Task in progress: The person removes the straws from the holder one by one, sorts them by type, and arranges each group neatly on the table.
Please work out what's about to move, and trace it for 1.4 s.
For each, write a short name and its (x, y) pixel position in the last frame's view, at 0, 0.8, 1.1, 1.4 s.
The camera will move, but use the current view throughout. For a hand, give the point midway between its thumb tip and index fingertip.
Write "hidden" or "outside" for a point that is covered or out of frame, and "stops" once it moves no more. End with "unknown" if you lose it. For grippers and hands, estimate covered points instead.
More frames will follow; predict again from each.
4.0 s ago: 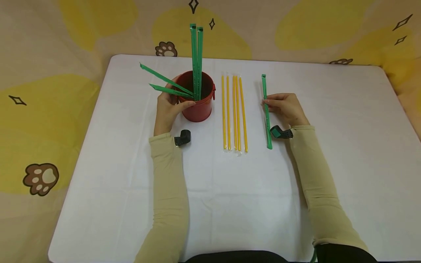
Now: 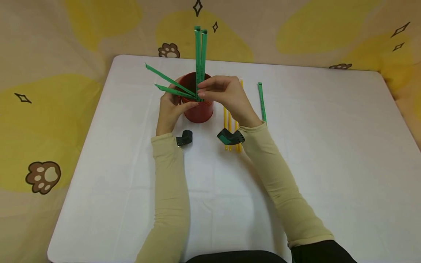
right hand: (197, 91) (178, 95) (178, 97) (179, 99)

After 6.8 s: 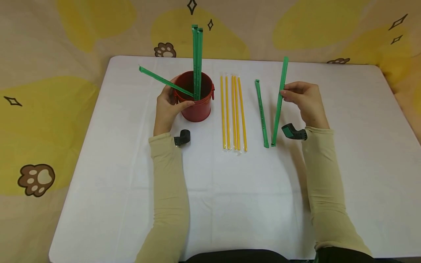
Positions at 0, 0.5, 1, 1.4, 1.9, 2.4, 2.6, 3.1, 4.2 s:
green wrapped straw: (280, 102) (275, 106) (272, 111) (268, 114) stops
right hand: (279, 90) (274, 92) (270, 96) (268, 98) (268, 99) (268, 99) (268, 99) (270, 95) (237, 80)

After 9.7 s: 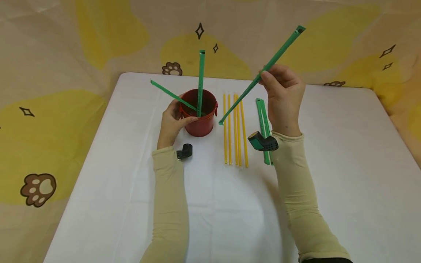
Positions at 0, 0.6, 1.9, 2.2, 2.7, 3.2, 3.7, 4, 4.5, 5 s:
green wrapped straw: (261, 75) (274, 83) (292, 90) (292, 96) (292, 102) (290, 110) (287, 117) (284, 122) (281, 126) (280, 129)
right hand: (261, 69) (276, 78) (295, 83) (294, 86) (294, 91) (289, 99) (285, 105) (282, 109) (278, 113) (275, 115)

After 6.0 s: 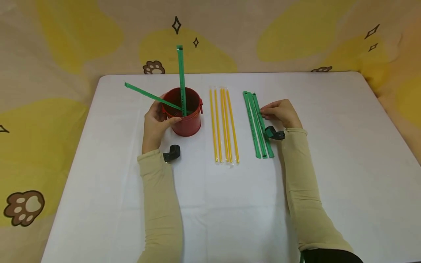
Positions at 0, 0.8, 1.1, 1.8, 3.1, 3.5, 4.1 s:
right hand: (259, 111) (260, 110) (259, 107) (227, 100) (186, 84) (181, 83) (182, 83)

